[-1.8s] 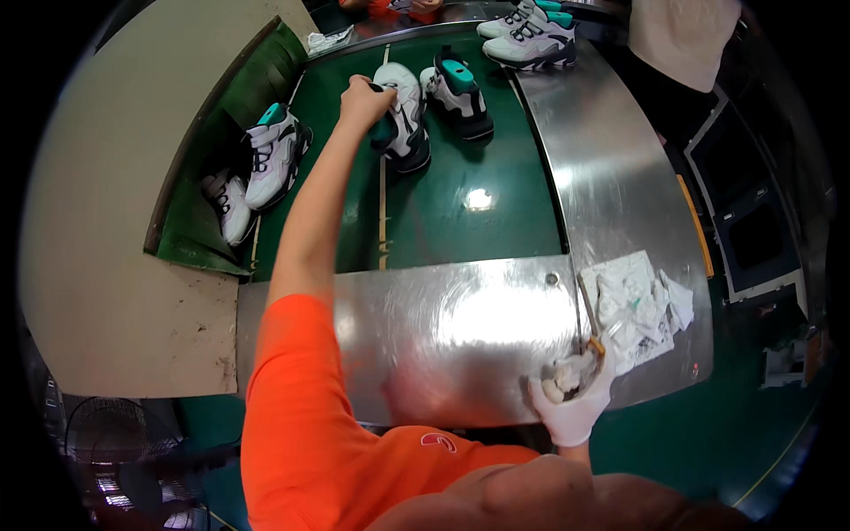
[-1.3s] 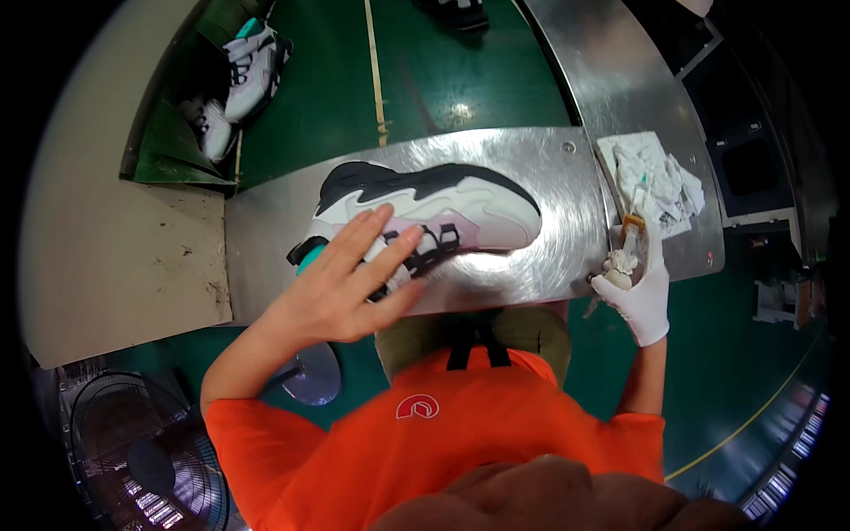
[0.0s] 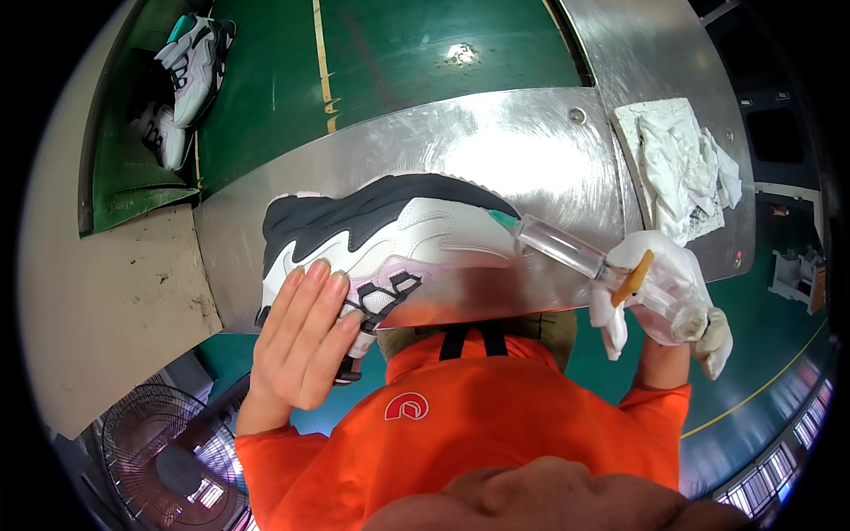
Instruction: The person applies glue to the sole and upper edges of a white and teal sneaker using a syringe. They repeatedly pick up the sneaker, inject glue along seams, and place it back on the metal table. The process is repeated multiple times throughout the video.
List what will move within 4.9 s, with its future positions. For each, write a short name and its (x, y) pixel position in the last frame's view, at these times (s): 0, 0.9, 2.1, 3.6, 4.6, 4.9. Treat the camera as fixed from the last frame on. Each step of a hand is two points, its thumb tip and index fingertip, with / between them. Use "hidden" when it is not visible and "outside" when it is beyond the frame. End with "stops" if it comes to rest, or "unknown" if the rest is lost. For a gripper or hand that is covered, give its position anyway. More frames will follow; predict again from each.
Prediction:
glue syringe with teal tip: (591, 263) (593, 298) (521, 255) (482, 149) (439, 139) (490, 120)
white and lilac sneaker with teal insert: (379, 252) (377, 244) (396, 167) (342, 179) (334, 172) (334, 164)
left hand: (348, 324)/(350, 307) (364, 326)/(356, 307) (321, 234)/(345, 118) (209, 106)/(251, 78) (222, 118)/(258, 100) (226, 114)/(262, 100)
right hand: (697, 334)/(615, 245) (659, 408)/(587, 293) (510, 371)/(514, 269) (574, 233)/(436, 98) (575, 201)/(441, 129) (568, 168)/(491, 110)

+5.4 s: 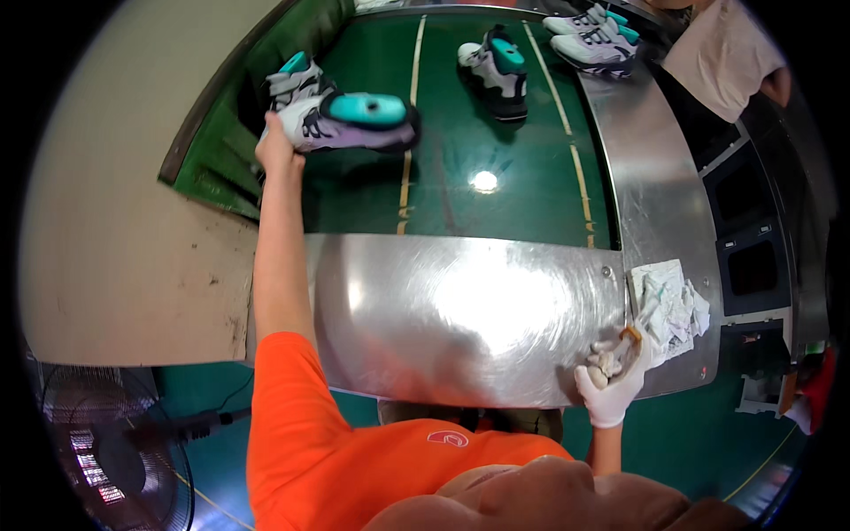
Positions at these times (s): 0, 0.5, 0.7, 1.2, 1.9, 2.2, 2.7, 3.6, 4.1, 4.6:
glue syringe with teal tip: (630, 337) (637, 352) (636, 341) (648, 347) (597, 398) (601, 392) (620, 395) (609, 412) (612, 418) (602, 430)
white and lilac sneaker with teal insert: (345, 123) (362, 117) stops
white and lilac sneaker with teal insert: (495, 74) (495, 74) (507, 94) (501, 312) (458, 349) (463, 351) (453, 347) (450, 356) (458, 355) (466, 353)
left hand: (276, 112)/(288, 120) (461, 29)/(425, 20) (510, 59)/(463, 44) (440, 353)/(475, 345) (408, 398)/(432, 401) (407, 399)/(427, 398) (396, 407)/(426, 405) (419, 428)/(450, 426) (423, 425)/(451, 425) (425, 421)/(456, 421)
right hand: (579, 369)/(631, 324) (580, 389)/(631, 350) (578, 372)/(631, 338) (604, 394)/(645, 339) (678, 486)/(603, 387) (626, 410)/(589, 375) (649, 423)/(610, 386) (661, 476)/(605, 405) (655, 490)/(611, 406) (597, 523)/(603, 429)

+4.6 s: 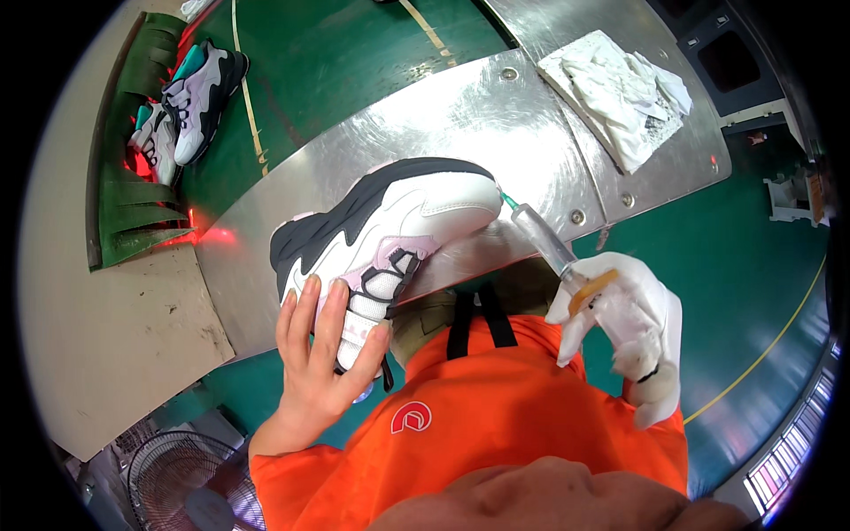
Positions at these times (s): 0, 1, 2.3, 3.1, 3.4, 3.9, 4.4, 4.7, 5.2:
glue syringe with teal tip: (571, 272) (508, 227) (408, 91) (453, 117) (467, 132) (484, 139) (560, 91) (603, 121) (593, 123)
white and lilac sneaker with teal insert: (379, 242) (371, 178) (354, 205) (361, 188) (367, 190) (361, 183) (336, 160) (217, 109) (235, 74)
left hand: (363, 337)/(380, 325) (266, 246)/(320, 142) (240, 119)/(251, 79) (254, 131)/(293, 117) (259, 132)/(300, 118) (263, 126)/(304, 116) (250, 110)/(275, 102) (190, 143)/(200, 141) outside
right hand: (617, 421)/(572, 270) (523, 327)/(502, 238) (500, 204)/(384, 77) (594, 162)/(455, 106) (612, 182)/(472, 112) (621, 169)/(499, 104) (619, 170)/(574, 80) (556, 180)/(600, 113) (549, 199)/(580, 128)

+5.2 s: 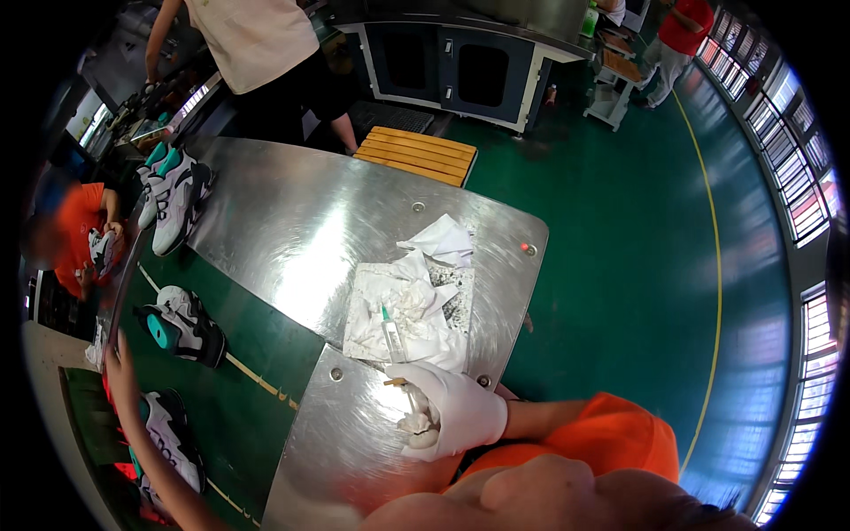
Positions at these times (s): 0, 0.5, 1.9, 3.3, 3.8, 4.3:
glue syringe with teal tip: (397, 358) (371, 368) (445, 355) (472, 414) (478, 416) (489, 417)
white and lilac sneaker with teal insert: (183, 327) (183, 327) (362, 491) (372, 501) stops
left hand: (127, 326)/(115, 332) (153, 332)/(128, 348) outside outside outside outside
right hand: (413, 440)/(392, 373) (398, 428)/(372, 383) (487, 396)/(439, 342) (583, 396)/(465, 402) (581, 397)/(475, 402) (586, 404)/(487, 412)

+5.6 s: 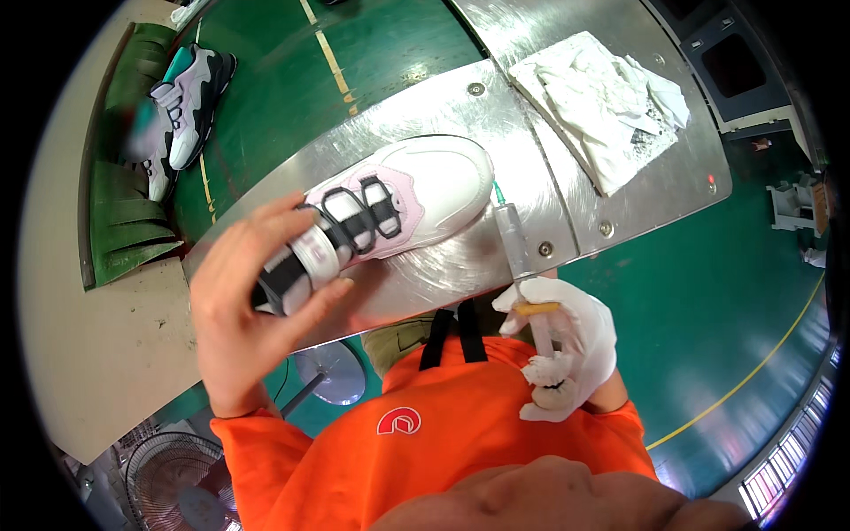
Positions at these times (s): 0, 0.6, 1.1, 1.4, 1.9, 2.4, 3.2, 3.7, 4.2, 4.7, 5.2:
glue syringe with teal tip: (523, 276) (500, 261) (551, 253) (313, 285) (280, 179) (353, 184) (487, 34) hidden hidden (565, 162) (594, 171)
white and lilac sneaker with teal insert: (372, 219) (371, 186) (345, 214) (303, 243) (298, 222) (320, 227) (327, 189) (465, 223) (435, 195) (223, 123) (231, 104)
left hand: (331, 282)/(305, 221) (343, 146)/(384, 103) (391, 150)/(403, 107) (173, 191)/(204, 111) (178, 184)/(203, 157) (200, 185)/(228, 169) (213, 139)/(223, 112) (494, 167)/(369, 14) (416, 128)/(391, 28) (155, 143)/(160, 135) (184, 151)/(176, 157)
right hand: (520, 397)/(511, 289) (506, 375)/(493, 274) (583, 420)/(515, 255) (475, 484)/(319, 240) (326, 198)/(294, 152) (390, 204)/(363, 167) (643, 116)/(509, 11) unknown

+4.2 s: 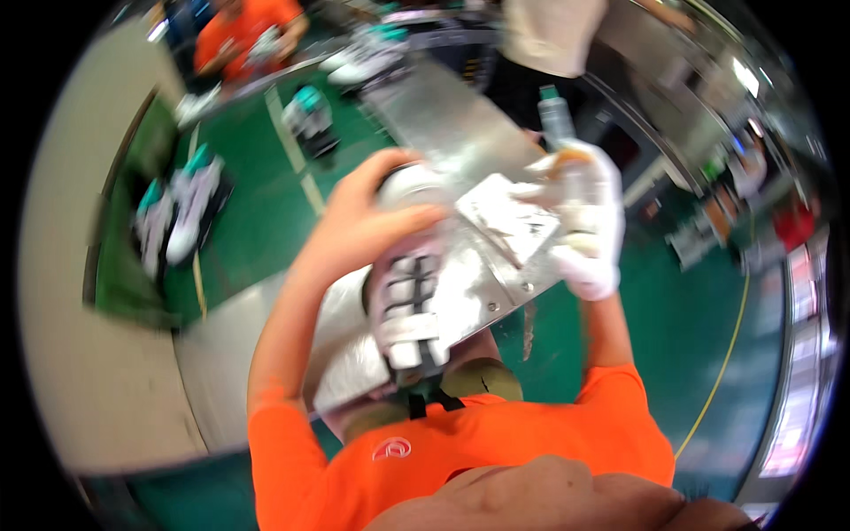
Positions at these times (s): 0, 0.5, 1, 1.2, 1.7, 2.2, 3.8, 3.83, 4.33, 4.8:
glue syringe with teal tip: (566, 153) (486, 250) (504, 253) (509, 259) (502, 245) (516, 262) (521, 279) (521, 279) (422, 280) (438, 282)
white and lilac sneaker with teal insert: (412, 276) (221, 224) (223, 212) (220, 221) stops
white and lilac sneaker with teal insert: (309, 119) (309, 119) (309, 119) (309, 119) (354, 140) (364, 334) (374, 324) (372, 323) (348, 320) (349, 319)
left hand: (427, 212)/(411, 167) (171, 211)/(171, 208) (183, 236)/(172, 240) (272, 107)/(243, 108) (322, 186)/(327, 153) (365, 389)/(377, 383) (368, 378)/(383, 368) (369, 377)/(385, 367) (384, 369)/(386, 360) (385, 365)/(385, 356)
right hand: (531, 259)/(554, 141) (459, 298)/(483, 242) (476, 319)/(502, 250) (482, 323)/(511, 252) (483, 309)/(503, 241) (529, 310)/(525, 246) (534, 330)/(524, 266) (535, 329)/(518, 266) (482, 280)/(424, 271) (479, 283)/(436, 277)

